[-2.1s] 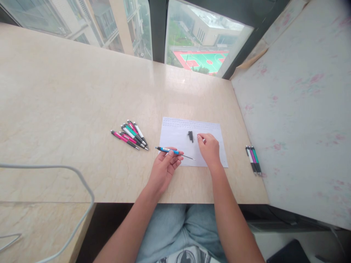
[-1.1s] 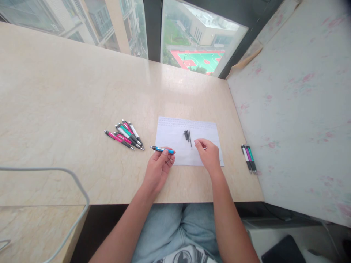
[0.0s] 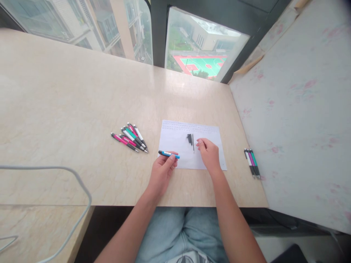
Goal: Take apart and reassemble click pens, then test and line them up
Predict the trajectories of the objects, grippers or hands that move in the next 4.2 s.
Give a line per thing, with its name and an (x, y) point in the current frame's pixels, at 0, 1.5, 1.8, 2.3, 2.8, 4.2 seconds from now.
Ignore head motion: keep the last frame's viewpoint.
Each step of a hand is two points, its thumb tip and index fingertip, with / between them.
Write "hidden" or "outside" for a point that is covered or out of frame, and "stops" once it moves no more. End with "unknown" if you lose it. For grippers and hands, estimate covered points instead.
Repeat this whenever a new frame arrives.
blue click pen barrel: (169, 155) (199, 141) (199, 141) (199, 141) (199, 141) (185, 160)
left hand: (175, 156)/(176, 155) (184, 162)/(185, 157) (185, 163)/(186, 166) (194, 176)/(190, 184) (195, 175)/(190, 183) (188, 160)/(189, 159)
right hand: (201, 141)/(196, 143) (202, 150)/(204, 160) (200, 167)/(203, 178) (199, 170)/(202, 181) (199, 170)/(199, 181) (201, 166)/(197, 163)

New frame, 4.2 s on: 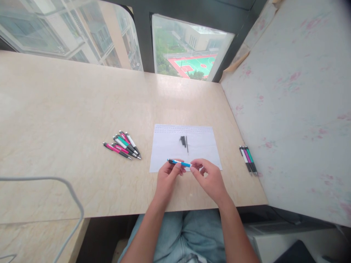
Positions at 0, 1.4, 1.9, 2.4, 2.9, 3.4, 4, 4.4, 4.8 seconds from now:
blue click pen barrel: (179, 163) (171, 160) (171, 160) (172, 160) (171, 160) (171, 161) (172, 161) (171, 160) (167, 160)
small white click mechanism piece: hidden hidden hidden (190, 144) (182, 161) (181, 162) hidden hidden hidden
left hand: (180, 164)/(182, 163) (172, 160)/(175, 159) (172, 160)/(174, 159) (172, 160)/(174, 159) (171, 160)/(174, 159) (171, 160)/(174, 159) (171, 160)/(174, 159) (170, 160)/(173, 159) (166, 159)/(170, 158)
right hand: (194, 168)/(191, 166) (189, 152)/(192, 153) (190, 152)/(191, 154) (192, 146)/(189, 146) (186, 161)/(187, 161) (182, 164)/(183, 164) (181, 165)/(181, 165) (189, 160)/(189, 160) (188, 160)/(187, 160)

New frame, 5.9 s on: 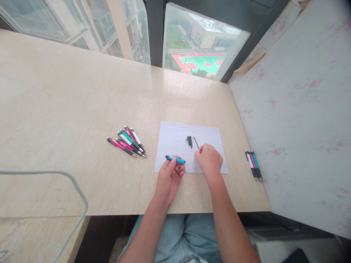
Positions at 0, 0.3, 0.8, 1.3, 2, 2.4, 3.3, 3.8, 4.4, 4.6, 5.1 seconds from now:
thin ink refill: (197, 144) (202, 151) (201, 170) (198, 169) (199, 169) (195, 166) (196, 167) (196, 166) (197, 167) stops
small metal pen spring: hidden hidden hidden hidden hidden hidden (198, 146) (209, 166) (208, 172) (207, 170) (199, 168)
left hand: (176, 160)/(179, 159) (176, 160)/(178, 160) (178, 161)/(180, 160) (183, 163)/(185, 162) (184, 164)/(186, 163) (178, 161)/(179, 159) (178, 161)/(180, 160) (179, 162)/(180, 160) (179, 161)/(180, 159) (181, 162)/(182, 161) (182, 163)/(183, 161)
right hand: (202, 151)/(201, 153) (206, 157)/(205, 157) (212, 176)/(210, 176) (206, 173)/(204, 177) (204, 171)/(204, 175) (201, 158)/(198, 156) (201, 150)/(197, 147) (211, 166)/(211, 166) (211, 174)/(212, 172) (208, 172)/(208, 170) (199, 170)/(200, 167)

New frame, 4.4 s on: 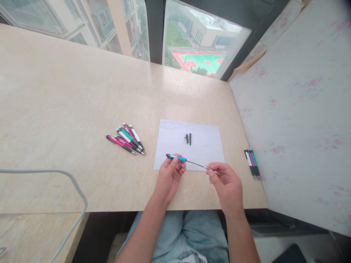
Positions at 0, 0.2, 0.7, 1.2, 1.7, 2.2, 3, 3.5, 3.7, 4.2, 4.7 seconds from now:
blue click pen barrel: (177, 158) (178, 159) (178, 159) (176, 158) (177, 158) (177, 159) (181, 160) (184, 163) stops
black inner pen tube: (190, 139) (190, 139) (190, 139) (190, 139) (192, 136) (214, 167) (201, 166) stops
small metal pen spring: (207, 169) (205, 167) (198, 165) (198, 164) (198, 164) (200, 165) hidden hidden hidden hidden hidden
left hand: (178, 159)/(179, 157) (180, 159)/(181, 158) (181, 160)/(182, 159) (179, 160)/(180, 158) (179, 159)/(180, 158) (180, 160)/(181, 158) (184, 161)/(185, 160) (186, 164)/(188, 162) stops
right hand: (210, 172)/(211, 169) (207, 170)/(207, 168) (198, 168)/(199, 165) (192, 147)/(193, 141) (196, 141)/(198, 144) (221, 171)/(220, 168) (209, 171)/(206, 169) (201, 166)/(200, 176) (202, 168)/(201, 165) (207, 168)/(205, 168) (207, 169)/(207, 170)

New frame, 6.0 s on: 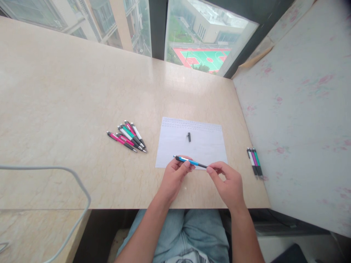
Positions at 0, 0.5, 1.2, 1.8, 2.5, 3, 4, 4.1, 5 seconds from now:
blue click pen barrel: (186, 161) (187, 161) (186, 161) (184, 160) (180, 157) (182, 158) (180, 157) (181, 157) (183, 159)
black rubber pen grip: (189, 137) (189, 137) (189, 137) (189, 137) (196, 137) (224, 169) (198, 161) (198, 161) (204, 164)
silver pen tip cone: (187, 136) (187, 136) (187, 136) (187, 136) (187, 136) (187, 136) (187, 136) (187, 136) (218, 169)
left hand: (190, 162)/(190, 161) (189, 162)/(190, 160) (189, 163)/(190, 160) (187, 161)/(188, 159) (183, 158)/(184, 157) (185, 159)/(185, 158) (183, 158)/(184, 157) (184, 158)/(184, 157) (186, 160)/(187, 158)
right hand: (210, 168)/(209, 171) (209, 169)/(208, 170) (208, 168)/(208, 175) (218, 161)/(210, 167) (197, 141)/(198, 144) (229, 172)/(229, 169) (193, 143)/(193, 137) (190, 138)/(188, 133) (218, 172)/(217, 170)

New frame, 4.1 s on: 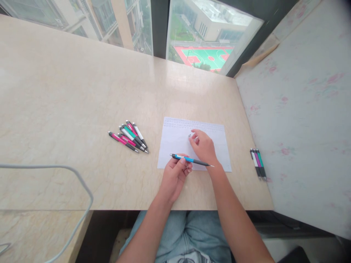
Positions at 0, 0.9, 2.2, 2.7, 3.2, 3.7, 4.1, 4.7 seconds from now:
blue click pen barrel: (183, 158) (185, 160) (189, 163) (188, 161) (189, 162) (197, 165) (206, 168) (235, 157)
black rubber pen grip: (201, 163) (207, 166) (211, 171) (209, 167) (210, 170) (206, 181) (203, 190) (224, 170)
silver pen tip cone: (190, 136) (221, 171) (218, 174) (217, 169) (212, 178) (206, 188) (201, 197) (218, 175)
left hand: (186, 159)/(186, 157) (189, 161)/(189, 159) (194, 165)/(195, 162) (192, 163)/(192, 159) (192, 164)/(192, 162) (201, 169)/(199, 168) (193, 164)/(197, 165) (189, 161)/(192, 162)
right hand: (192, 138)/(190, 133) (221, 173)/(220, 171) (219, 163)/(216, 160) (215, 170)/(213, 170) (218, 169)/(217, 184) (204, 179)/(202, 163) (205, 182)/(214, 153) (230, 165)/(243, 151)

